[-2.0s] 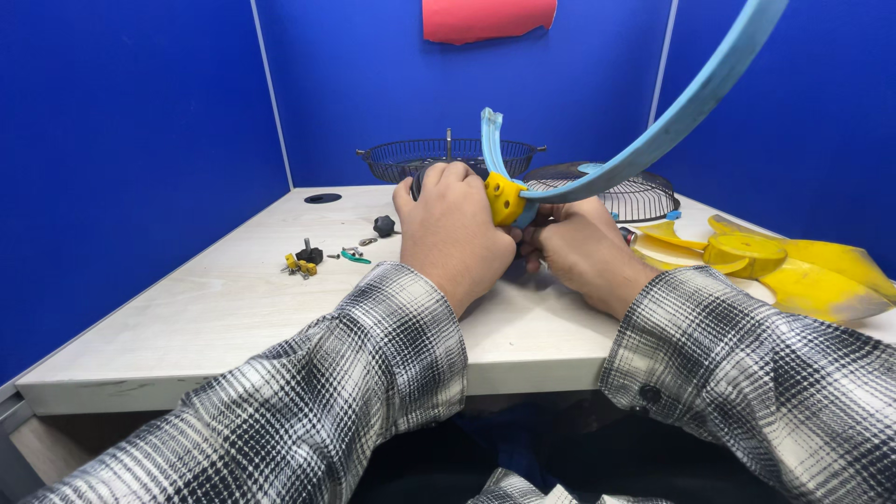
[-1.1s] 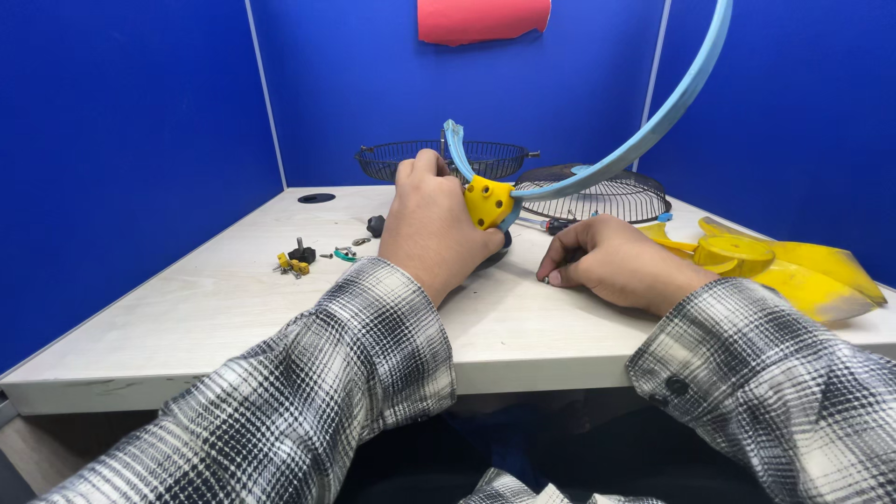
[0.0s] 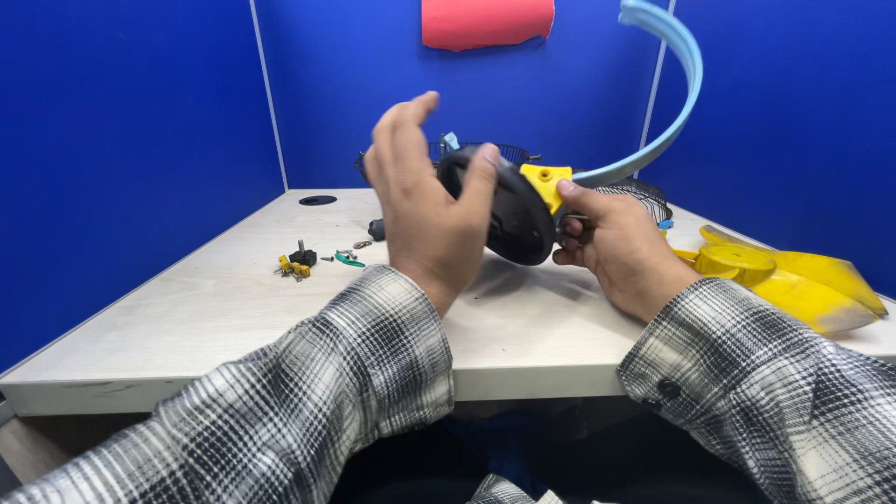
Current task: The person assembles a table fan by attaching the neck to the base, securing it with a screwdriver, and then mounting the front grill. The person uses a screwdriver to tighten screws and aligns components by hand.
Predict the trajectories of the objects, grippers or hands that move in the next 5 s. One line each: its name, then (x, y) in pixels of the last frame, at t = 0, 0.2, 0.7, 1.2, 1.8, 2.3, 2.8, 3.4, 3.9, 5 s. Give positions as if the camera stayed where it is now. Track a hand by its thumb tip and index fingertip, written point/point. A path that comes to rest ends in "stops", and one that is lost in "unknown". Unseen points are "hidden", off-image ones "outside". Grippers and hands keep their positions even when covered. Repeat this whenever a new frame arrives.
fan stand with black round base, yellow clamp and curved blue neck: (539, 193) (547, 184) (531, 207) (522, 204) (504, 212) (511, 226) (511, 224) (514, 238) (519, 248) (505, 243)
left hand: (491, 145)/(428, 100) (393, 129)/(444, 178) (477, 192)/(483, 223) (481, 203)/(485, 229) (469, 214)/(482, 232) (476, 240)/(490, 234) (471, 219)/(474, 220) (487, 253)/(504, 250) (499, 259)/(507, 248) (504, 271)/(498, 254)
right hand: (562, 180)/(561, 211) (575, 183)/(563, 205) (567, 194)/(545, 218) (551, 189)/(520, 212) (548, 207)/(516, 217) (529, 217)/(509, 237) (515, 236)/(520, 277) (515, 263)/(525, 274) (527, 266)/(520, 255) (509, 272)/(507, 249)

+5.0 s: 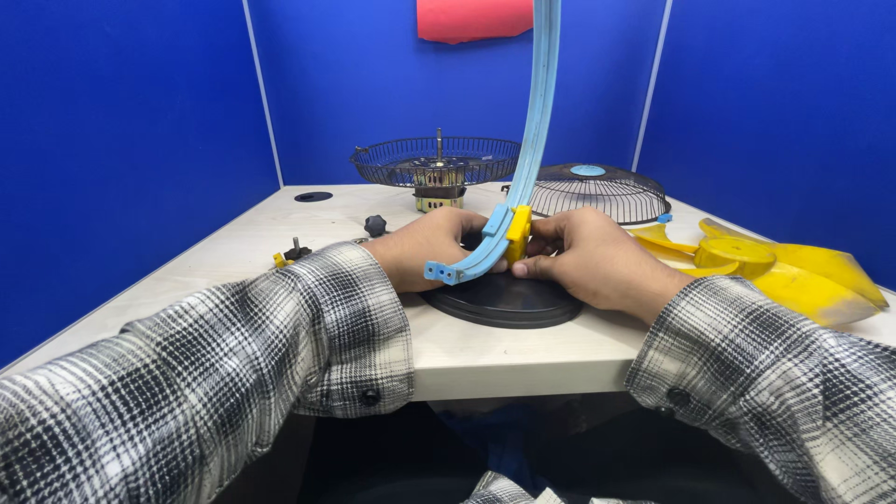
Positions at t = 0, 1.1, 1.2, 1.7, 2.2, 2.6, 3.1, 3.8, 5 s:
fan stand with black round base, yellow clamp and curved blue neck: (507, 241) (507, 241) (507, 240) (499, 237) (474, 198) (468, 196) (476, 198) (484, 217) (492, 226)
left hand: (506, 269)/(500, 251) (504, 265)/(490, 251) (508, 264)/(495, 251) (499, 259)/(490, 250) (460, 206)/(475, 231) (465, 215)/(482, 230) (478, 218)/(487, 233) (487, 237)/(495, 225) (500, 252)/(504, 231)
right hand: (511, 269)/(509, 247) (512, 268)/(533, 237) (521, 270)/(534, 243) (529, 243)/(522, 226) (519, 218)/(510, 219) (511, 226)/(509, 234) (521, 202)/(510, 192) (533, 198)/(522, 196) (529, 220)/(518, 224)

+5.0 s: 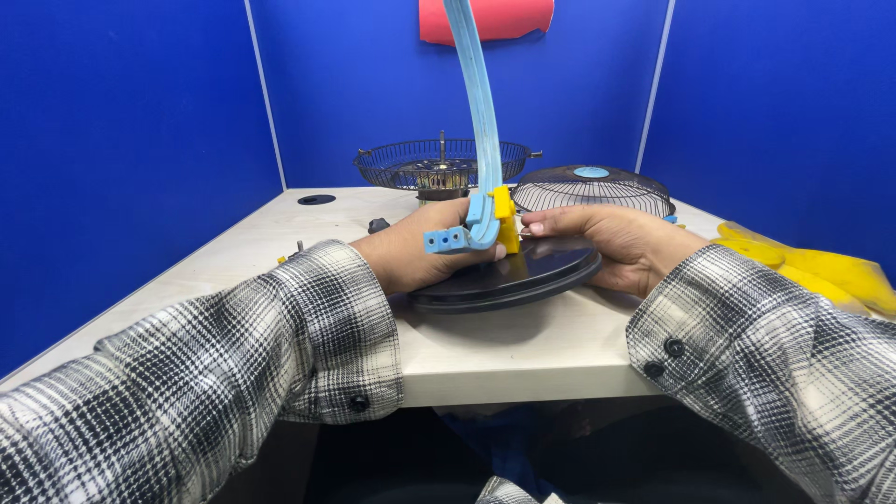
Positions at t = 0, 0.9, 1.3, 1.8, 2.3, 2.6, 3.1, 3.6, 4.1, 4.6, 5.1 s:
fan stand with black round base, yellow clamp and curved blue neck: (497, 227) (503, 230) (474, 213) (461, 236) (461, 234) (464, 232) (453, 226) (464, 223) stops
screwdriver with red and black handle: hidden hidden (576, 225) (571, 224) (567, 209) (563, 207) (541, 251) stops
left hand: (506, 252)/(510, 232) (509, 255)/(510, 231) (478, 230)/(475, 237) (467, 260)/(463, 237) (440, 222)/(452, 206) (472, 243)/(434, 202) (438, 226)/(412, 223) (466, 247)/(437, 216) (468, 244)/(438, 222) (466, 245)/(436, 222) (461, 245)/(434, 220)
right hand: (535, 221)/(524, 224) (529, 228)/(518, 239) (590, 217)/(598, 205) (592, 243)/(604, 236) (597, 211)/(595, 196) (604, 197)/(597, 197) (571, 251)/(576, 267) (592, 247)/(596, 277) (594, 248)/(594, 277) (579, 270)/(583, 253) (545, 266)/(576, 223)

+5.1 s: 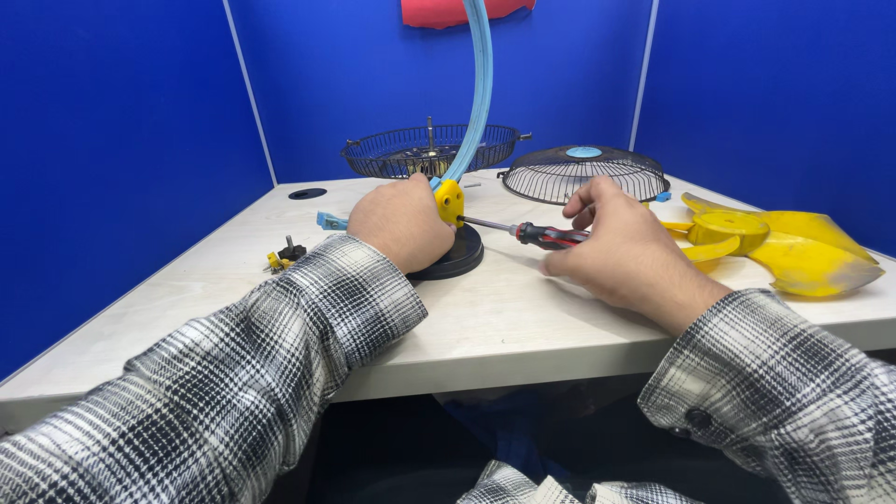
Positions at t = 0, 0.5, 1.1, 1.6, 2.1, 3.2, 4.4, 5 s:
left hand: (447, 232)/(418, 207) (441, 233)/(416, 207) (439, 231)/(417, 208) (442, 229)/(417, 207) (441, 230)/(419, 208) (440, 227)/(419, 207) (420, 232)/(418, 213) (421, 232)/(421, 213)
right hand: (531, 250)/(562, 204) (546, 242)/(555, 215) (546, 256)/(571, 256) (540, 252)/(570, 256) (532, 253)/(560, 262) (535, 259)/(546, 233) (535, 255)/(537, 237) (521, 268)/(547, 244)

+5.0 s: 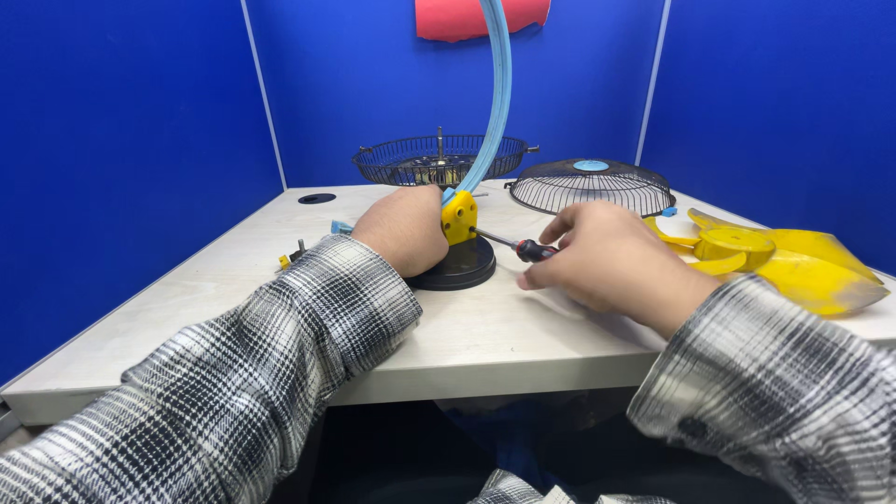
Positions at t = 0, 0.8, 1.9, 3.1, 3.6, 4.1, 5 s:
fan stand with black round base, yellow clamp and curved blue neck: (458, 221) (459, 217) (460, 206) (530, 178) (530, 186) (530, 191) (519, 203)
screwdriver with red and black handle: (529, 251) (541, 255) (592, 222) (561, 257) (564, 257) (565, 258) (549, 263)
left hand: (431, 240)/(430, 221) (430, 241)/(429, 219) (463, 218)/(456, 195) (469, 174)/(449, 138) (465, 188)/(449, 146) (466, 191)/(452, 143) (484, 211)/(495, 227)
right hand: (530, 278)/(555, 255) (531, 249)/(538, 271) (596, 228)/(594, 237) (561, 170)/(538, 197) (560, 176)/(537, 201) (557, 185)/(540, 207) (543, 190)/(522, 209)

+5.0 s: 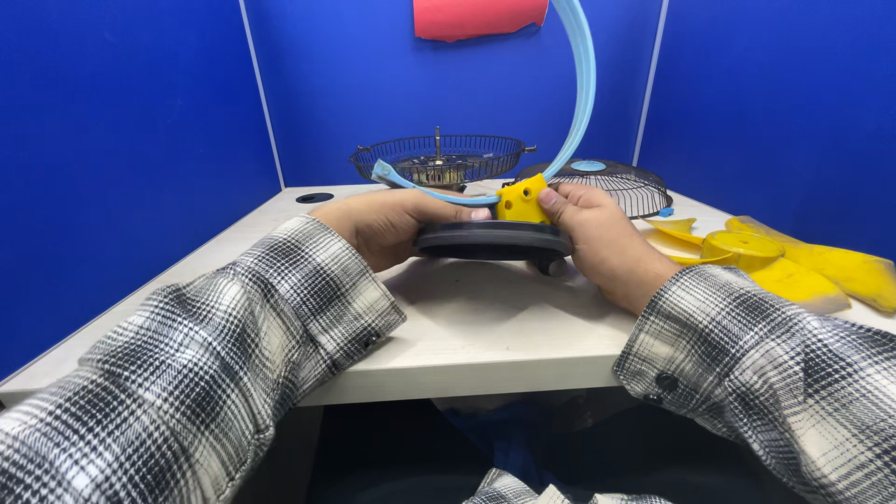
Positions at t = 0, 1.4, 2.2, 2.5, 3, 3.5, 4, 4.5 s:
fan stand with black round base, yellow clamp and curved blue neck: (519, 203) (479, 221) (475, 206) stops
screwdriver with red and black handle: (549, 263) (539, 220) (527, 211) (527, 211) (527, 211) (527, 211) (527, 211) hidden
black wire fan grill with motor: (438, 162) (438, 162) (438, 162) (416, 135) (402, 137) (301, 65) hidden (354, 28)
left hand: (484, 211)/(495, 227) (484, 257)/(476, 251) (393, 143)/(387, 163) (381, 150)/(383, 163) (353, 142)/(367, 150) (238, 74)/(255, 80) (189, 63)/(232, 76) (233, 92)/(292, 61)
right hand: (543, 190)/(522, 209) (555, 229)/(550, 223) (526, 253)/(520, 241) (522, 253)/(513, 240) (519, 257)/(516, 245) (537, 211)/(522, 206) (502, 78)/(463, 135) (539, 151)/(501, 108)

